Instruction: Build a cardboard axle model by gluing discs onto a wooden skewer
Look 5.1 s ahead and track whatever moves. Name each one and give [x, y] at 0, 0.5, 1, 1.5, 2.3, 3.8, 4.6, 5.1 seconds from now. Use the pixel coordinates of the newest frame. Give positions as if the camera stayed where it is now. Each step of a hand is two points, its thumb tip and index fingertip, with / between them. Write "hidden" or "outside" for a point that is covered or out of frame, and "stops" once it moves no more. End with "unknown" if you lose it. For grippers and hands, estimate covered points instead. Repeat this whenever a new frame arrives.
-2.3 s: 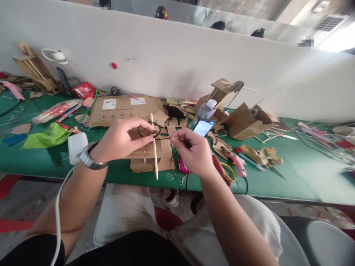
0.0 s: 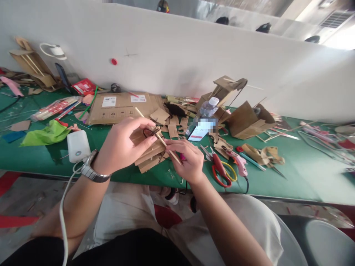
wooden skewer with cardboard discs: [158, 135] [153, 132] [153, 132] [154, 132] [210, 129] [180, 150] [175, 152] [178, 151]
cardboard house-shaped model: [148, 151] [148, 152] [148, 152] [147, 147] [137, 143] [126, 131] stops
black string: [149, 133] [144, 132] [145, 133] [138, 124] stops
red and yellow scissors: [219, 169] [219, 169] [219, 169] [219, 169] [219, 169] [218, 163] [217, 164] [226, 162]
left hand: [155, 137]/[155, 128] [149, 133]/[156, 123] [149, 134]/[156, 123] [154, 146]/[145, 119] [123, 132]/[130, 127] [183, 153]/[180, 158] [180, 154]/[178, 155] [180, 151]/[180, 150]
right hand: [168, 149]/[163, 150] [168, 143]/[164, 143] [168, 145]/[163, 144] [169, 144]/[165, 144] [209, 129]/[211, 129] [213, 162]/[215, 156] [220, 173]/[215, 158] [226, 166]/[212, 157]

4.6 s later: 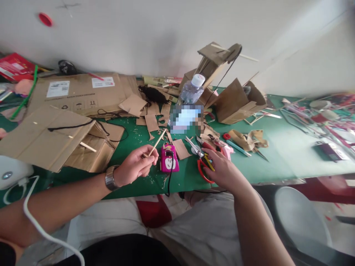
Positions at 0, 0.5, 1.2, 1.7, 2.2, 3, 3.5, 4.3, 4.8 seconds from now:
wooden skewer with cardboard discs: [150, 154] [151, 155] [154, 165] [153, 166] [161, 157] [155, 153] stops
red and yellow scissors: [202, 159] [211, 168] [185, 181] [183, 180] [192, 177] [180, 187] [180, 182] [179, 182] [175, 180]
left hand: [155, 157]/[155, 157] [153, 156]/[155, 153] [157, 170]/[154, 170] [156, 168]/[154, 170] [143, 142]/[158, 148] [147, 147]/[141, 167] [145, 150]/[141, 170] [144, 151]/[140, 171] [143, 145]/[136, 167]
right hand: [205, 166]/[201, 149] [212, 168]/[196, 154] [186, 183]/[176, 176] [184, 183]/[176, 180] [188, 175]/[181, 172] [178, 182]/[173, 180] [178, 179]/[174, 176] [178, 179]/[173, 178] [174, 177]/[172, 175]

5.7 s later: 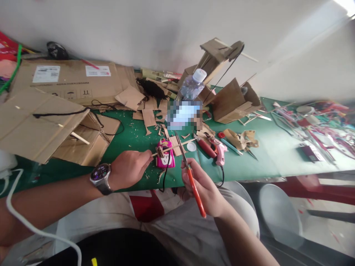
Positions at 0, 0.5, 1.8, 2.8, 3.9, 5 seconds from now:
wooden skewer with cardboard discs: [161, 152] [163, 156] [162, 155] [163, 155] [163, 158] [164, 161]
left hand: [152, 157]/[148, 164] [156, 159]/[139, 170] [157, 157]/[139, 169] [159, 159]/[141, 170] [160, 161]/[140, 173] [160, 165]/[141, 174]
right hand: [185, 171]/[182, 174] [191, 179]/[185, 175] [186, 174]/[183, 176] [176, 175]/[178, 168] [178, 172]/[183, 174] unknown

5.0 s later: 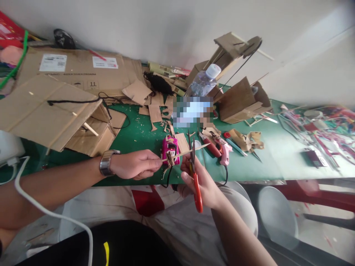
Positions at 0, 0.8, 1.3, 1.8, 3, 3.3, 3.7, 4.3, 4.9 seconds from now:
wooden skewer with cardboard discs: [172, 157] [171, 159] [170, 150] [166, 144] [170, 150] [169, 144] [161, 136] [167, 149] [173, 155]
red and yellow scissors: hidden [195, 173] [198, 171] hidden [195, 169] [198, 167] [206, 157] [201, 162] [206, 162]
left hand: [168, 161]/[147, 169] [168, 162]/[148, 170] [167, 153]/[148, 164] [163, 148]/[147, 160] [163, 153]/[148, 166] [162, 149]/[157, 161] [155, 141]/[154, 151] [160, 153]/[162, 158] [161, 156]/[159, 156]

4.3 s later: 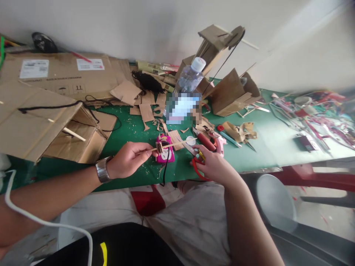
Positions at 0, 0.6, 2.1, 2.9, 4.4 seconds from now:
wooden skewer with cardboard discs: [160, 148] [167, 153] [161, 163] [153, 147] [156, 155]
left hand: [153, 152]/[156, 157] [154, 155]/[153, 155] [158, 167]/[154, 165] [150, 143]/[148, 143] [156, 159]/[152, 152]
right hand: [195, 160]/[192, 149] [201, 146]/[195, 144] [169, 167]/[164, 174] [184, 127]/[178, 121] [158, 155]/[153, 153]

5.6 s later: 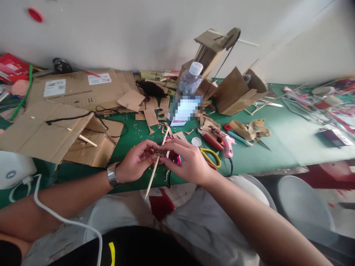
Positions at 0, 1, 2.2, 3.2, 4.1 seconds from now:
wooden skewer with cardboard discs: [159, 157] [146, 143] hidden [150, 140] [150, 140]
rectangular cardboard strip: [151, 117] [151, 117] [146, 113] [155, 154] [149, 145]
left hand: [158, 155]/[158, 150] [152, 142]/[150, 140] [152, 148]/[150, 128] [161, 158]/[159, 161] [154, 148]/[149, 152]
right hand: [160, 157]/[157, 150] [173, 144]/[168, 143] [145, 122]/[147, 115] [172, 153]/[169, 151] [203, 158]/[199, 142]

